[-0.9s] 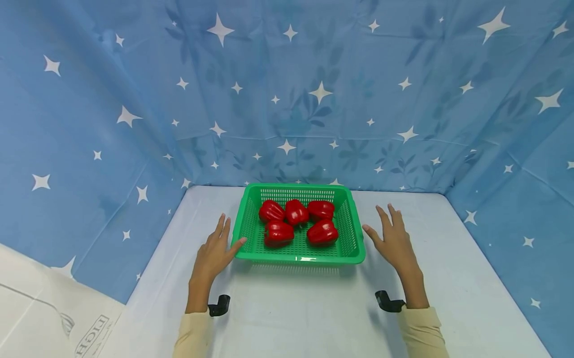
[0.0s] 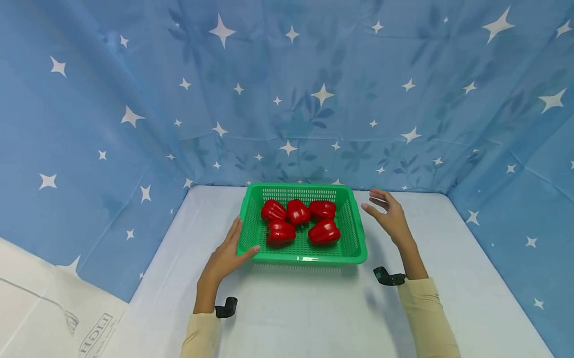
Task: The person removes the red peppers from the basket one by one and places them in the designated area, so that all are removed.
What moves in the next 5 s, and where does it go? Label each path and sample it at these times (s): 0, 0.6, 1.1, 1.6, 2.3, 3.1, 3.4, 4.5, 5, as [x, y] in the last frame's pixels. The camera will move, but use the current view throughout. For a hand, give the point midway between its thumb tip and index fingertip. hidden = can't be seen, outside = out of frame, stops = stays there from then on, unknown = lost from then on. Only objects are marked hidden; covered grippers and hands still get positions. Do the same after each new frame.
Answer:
right hand: [372, 198] [346, 189] [332, 196] [327, 201] [328, 204] stops

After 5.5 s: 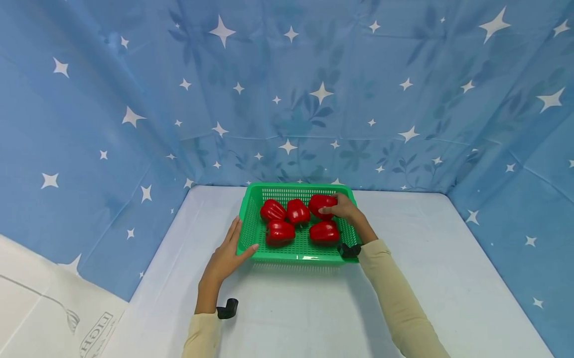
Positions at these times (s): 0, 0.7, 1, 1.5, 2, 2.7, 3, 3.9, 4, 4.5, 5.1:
red bell pepper: [322, 206] [323, 204] [324, 202] [326, 199] [328, 198] [345, 189] [358, 188] [381, 206] stops
right hand: [331, 203] [332, 199] [333, 197] [335, 193] [337, 192] [358, 183] [371, 183] [391, 204] [391, 207] [390, 212] [388, 211]

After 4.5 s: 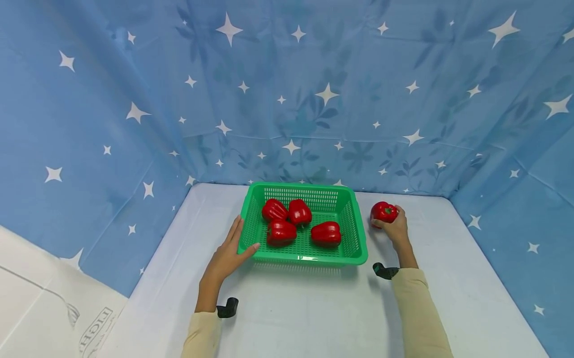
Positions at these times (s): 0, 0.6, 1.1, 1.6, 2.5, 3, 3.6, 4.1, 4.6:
right hand: [392, 214] [390, 214] [390, 215] [391, 217] [407, 215] [413, 196] [355, 196] [328, 210] [325, 223]

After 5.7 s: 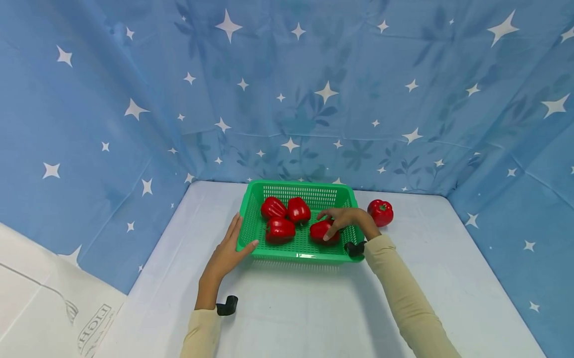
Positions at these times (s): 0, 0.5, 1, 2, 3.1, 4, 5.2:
red bell pepper: [325, 232] [324, 232] [324, 232] [321, 226] [324, 213] [327, 209] [343, 189]
right hand: [326, 230] [326, 232] [327, 234] [324, 227] [330, 212] [333, 207] [351, 184]

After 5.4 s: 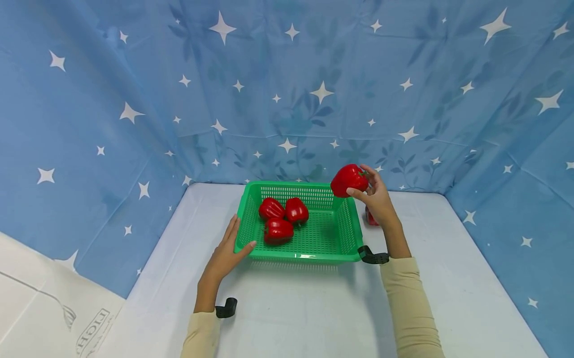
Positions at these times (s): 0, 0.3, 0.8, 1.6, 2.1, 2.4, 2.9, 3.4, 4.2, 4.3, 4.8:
red bell pepper: [349, 181] [371, 175] [404, 179] [412, 205] [407, 213] stops
right hand: [360, 176] [382, 172] [414, 176] [421, 201] [415, 211] [413, 214] stops

